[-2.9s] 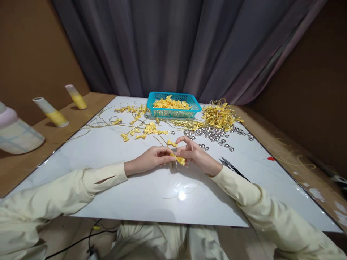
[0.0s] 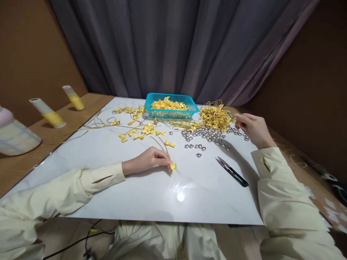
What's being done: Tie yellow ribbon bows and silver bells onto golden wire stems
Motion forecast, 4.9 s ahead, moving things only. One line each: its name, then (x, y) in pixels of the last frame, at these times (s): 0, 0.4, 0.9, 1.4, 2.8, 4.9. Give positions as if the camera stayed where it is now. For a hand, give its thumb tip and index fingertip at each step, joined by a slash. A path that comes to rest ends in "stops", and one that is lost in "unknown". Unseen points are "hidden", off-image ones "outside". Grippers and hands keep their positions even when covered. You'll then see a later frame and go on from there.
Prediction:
yellow ribbon bow on golden stem: (173, 166) (175, 164) (175, 168) (176, 169) (175, 170) (175, 153)
small silver bell: (198, 155) (198, 155) (198, 155) (198, 155) (201, 155) (190, 185)
left hand: (174, 164)/(171, 172) (174, 162)/(173, 172) (174, 167)/(172, 175) (174, 167)/(172, 175) (174, 168)/(172, 176) (172, 154)/(175, 157)
right hand: (235, 116)/(241, 125) (230, 116)/(223, 118) (204, 150)/(204, 150) (205, 154)/(205, 154) (205, 156)/(206, 158) (240, 176)/(239, 187)

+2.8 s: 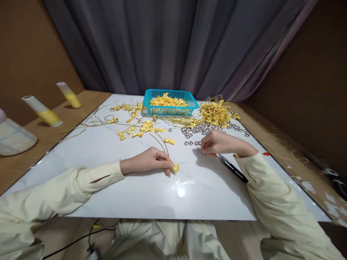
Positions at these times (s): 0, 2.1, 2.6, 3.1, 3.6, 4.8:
yellow ribbon bow on golden stem: (175, 168) (174, 150) (170, 143) (170, 142) (163, 133) (171, 144)
small silver bell: (201, 152) (190, 184) hidden hidden hidden hidden
left hand: (174, 166)/(172, 173) (171, 152)/(175, 154) (167, 144)/(167, 150) (168, 142)/(165, 147) (164, 135)/(164, 138) (169, 144)/(164, 152)
right hand: (205, 153)/(207, 155) (242, 174)/(241, 185) (178, 147)/(176, 147) (171, 148)/(174, 154) (166, 163)/(173, 169) (174, 150)/(179, 156)

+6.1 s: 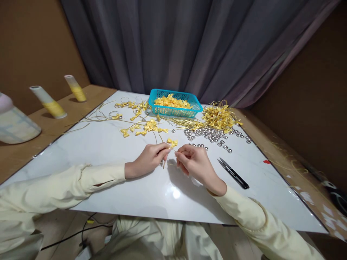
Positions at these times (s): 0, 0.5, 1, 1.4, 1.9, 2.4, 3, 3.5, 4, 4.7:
yellow ribbon bow on golden stem: (172, 145) (172, 143) (174, 145) (173, 145) (173, 144) (175, 145) (180, 156) (185, 168) (183, 157) (173, 145)
left hand: (169, 150)/(168, 158) (170, 146)/(168, 150) (171, 146)/(169, 150) (171, 148)/(171, 151) (170, 148)/(170, 150) (170, 149)/(172, 151) (172, 157)/(178, 159) (176, 165)/(181, 168) (175, 157)/(179, 158) (173, 148)/(173, 152)
right hand: (175, 153)/(179, 162) (176, 151)/(180, 160) (177, 151)/(180, 159) (177, 152)/(180, 160) (174, 152)/(175, 154) (178, 147)/(182, 148) (177, 149)/(177, 153) (208, 133)/(209, 132) (223, 126)/(226, 125) (183, 154)/(179, 161)

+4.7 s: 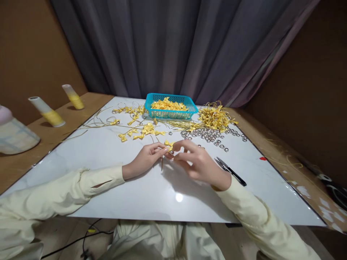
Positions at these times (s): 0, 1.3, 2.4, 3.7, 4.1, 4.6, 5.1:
left hand: (170, 150)/(170, 154) (166, 145)/(167, 147) (166, 143)/(165, 146) stops
right hand: (179, 156)/(176, 162) (177, 149)/(178, 155) (176, 146)/(176, 152) (170, 156)/(167, 158) (169, 154)/(165, 155) (173, 149)/(171, 152) (169, 155)/(163, 157)

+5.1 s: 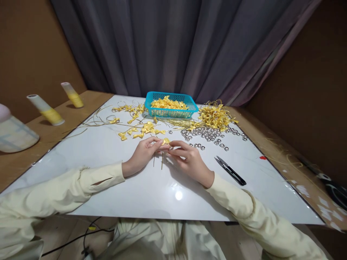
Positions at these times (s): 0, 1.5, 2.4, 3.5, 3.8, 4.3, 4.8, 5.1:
yellow ribbon bow on golden stem: (166, 142) (167, 141) (170, 144) stops
left hand: (166, 141)/(163, 144) (165, 139)/(164, 141) (168, 145)/(167, 148) (169, 151)/(170, 155) (170, 151)/(169, 156) (168, 149)/(167, 156) (169, 151)/(167, 157) (169, 151)/(168, 156)
right hand: (170, 154)/(163, 156) (179, 143)/(176, 145) (174, 150)/(175, 155) (172, 153)/(171, 157) (172, 153)/(171, 158) (172, 153)/(173, 157) (169, 156)/(168, 161) (171, 155)/(170, 158)

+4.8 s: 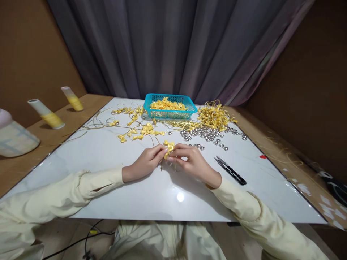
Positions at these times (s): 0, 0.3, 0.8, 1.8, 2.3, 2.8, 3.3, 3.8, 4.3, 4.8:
yellow ribbon bow on golden stem: (168, 150) (170, 148) (167, 149) (166, 150) (168, 146) (172, 149) (173, 151) (173, 151) (171, 149) (175, 159)
small silver bell: hidden hidden hidden hidden hidden (174, 153) (173, 157) (173, 157) (171, 156) (174, 164)
left hand: (168, 152)/(167, 158) (168, 152)/(168, 157) (167, 148)/(164, 156) (168, 149)/(166, 156) (168, 151)/(168, 155) (169, 153)/(170, 156) (170, 155)/(170, 158) (170, 154)/(171, 157) (170, 153)/(168, 155) (172, 161)/(172, 164)
right hand: (169, 158)/(168, 162) (170, 156)/(169, 160) (174, 158)/(166, 159) (173, 156)/(167, 158) (173, 151)/(171, 154) (172, 159)/(174, 161) (172, 162)/(173, 166) (173, 160)/(175, 163) (173, 159)/(173, 162) (177, 162)/(175, 164)

